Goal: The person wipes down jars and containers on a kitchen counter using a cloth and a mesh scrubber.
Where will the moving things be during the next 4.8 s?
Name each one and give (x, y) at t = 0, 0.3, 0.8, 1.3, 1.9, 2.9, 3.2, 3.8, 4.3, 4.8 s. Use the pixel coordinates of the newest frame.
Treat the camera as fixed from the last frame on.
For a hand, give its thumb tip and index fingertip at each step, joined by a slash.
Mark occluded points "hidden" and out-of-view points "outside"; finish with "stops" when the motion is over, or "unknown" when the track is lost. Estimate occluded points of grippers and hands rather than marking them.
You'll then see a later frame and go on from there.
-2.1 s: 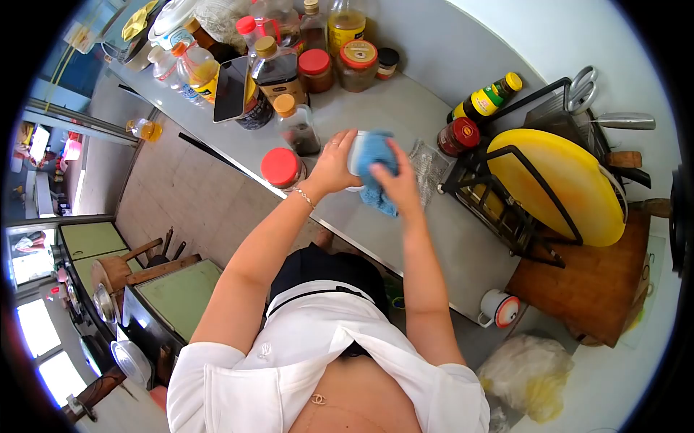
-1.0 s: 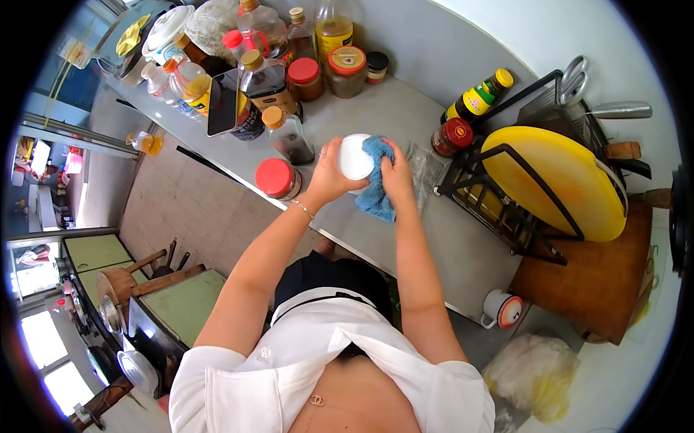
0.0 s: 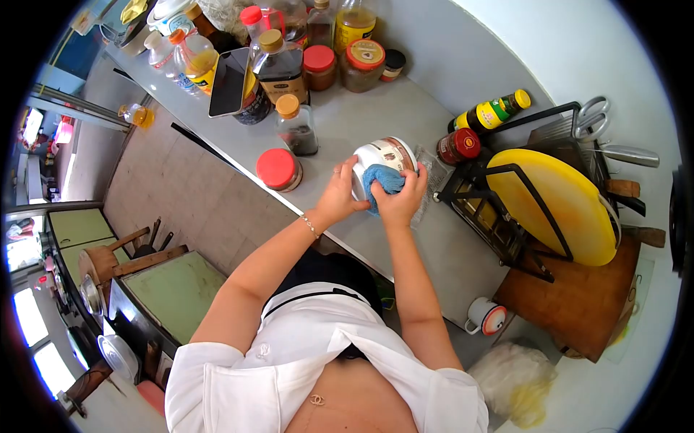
white plastic jar: (382, 162) (378, 163) (364, 168) (374, 169) (367, 170) (359, 174) (354, 183) (361, 191) (356, 200) (377, 179)
blue cloth: (383, 182) (406, 186) (386, 172) (399, 187) (387, 178) (394, 191) (374, 188) (374, 196) (409, 188) (377, 218)
left hand: (370, 206)/(355, 157) (366, 196)/(349, 151) (363, 202)/(358, 159) (379, 194)/(342, 167) (371, 208)/(362, 157) (358, 204)/(330, 166) (360, 213)/(339, 172) (354, 223)/(356, 184) (340, 237)/(329, 201) (359, 199)/(342, 146)
right hand: (376, 181)/(401, 172) (436, 163)/(429, 157) (386, 141)/(405, 133) (410, 161)/(422, 162) (378, 143)/(399, 140) (415, 160)/(408, 155) (363, 154)/(378, 140) (355, 168)/(368, 147) (422, 140)/(408, 144) (416, 168)/(393, 163)

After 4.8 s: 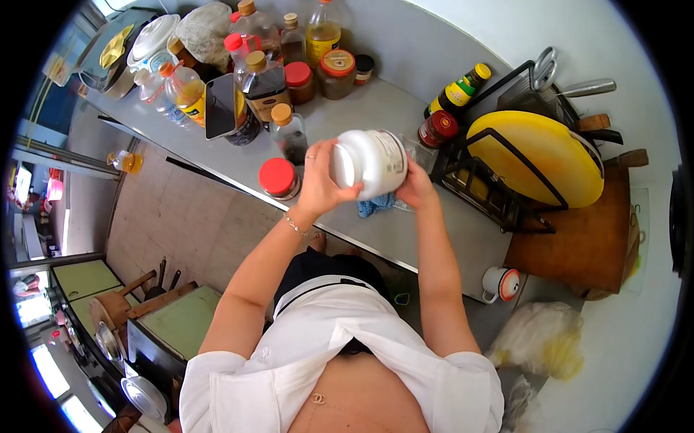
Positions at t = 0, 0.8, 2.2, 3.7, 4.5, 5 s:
white plastic jar: (370, 163) (387, 119) (454, 234) (448, 217) (406, 100) (406, 99)
blue cloth: (376, 204) (382, 188) (368, 185) (349, 190) stops
left hand: (357, 185)/(334, 141) (372, 112)/(339, 106) (467, 244)/(462, 204) (376, 226)/(391, 201) (361, 224)/(377, 197) (358, 212)/(362, 180)
right hand: (402, 151)/(381, 152) (380, 172)/(388, 167) (432, 246)/(473, 243) (440, 220)/(469, 207) (396, 94)/(414, 72) (401, 91)/(416, 75)

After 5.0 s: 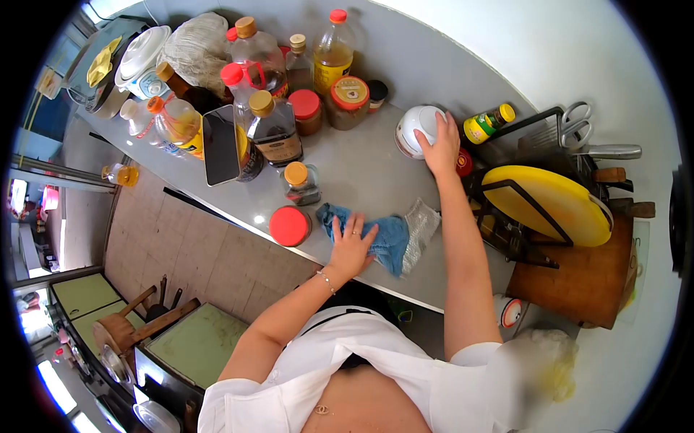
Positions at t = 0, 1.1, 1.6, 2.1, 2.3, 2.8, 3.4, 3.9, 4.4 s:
blue cloth: (369, 235) (385, 185) (426, 252) (350, 230) (352, 231) (352, 238) (381, 220) (395, 192) (395, 192)
silver mesh scrubber: (420, 231) (447, 275) (461, 279) (389, 236) (399, 244) (394, 251) (398, 274) (398, 274) (431, 245)
short jar with red lid: (290, 226) (290, 226) (290, 226) (290, 226) (290, 226) (290, 226) (350, 238) (366, 245) (393, 252)
left hand: (372, 257)/(377, 226) (393, 189)/(402, 172) (425, 280)/(439, 278) (364, 248)/(373, 231) (368, 256)/(373, 234) (308, 246)/(257, 212) (365, 264)/(337, 220) (375, 266)/(356, 228) (397, 274)/(386, 234)
right hand: (420, 131)/(437, 113) (458, 274)/(459, 265) (469, 276)/(475, 269) (388, 256)/(384, 244) (399, 263)/(399, 252) (383, 251)/(399, 232) (392, 210)/(392, 205) (405, 223)/(431, 206) (435, 246)/(430, 226)

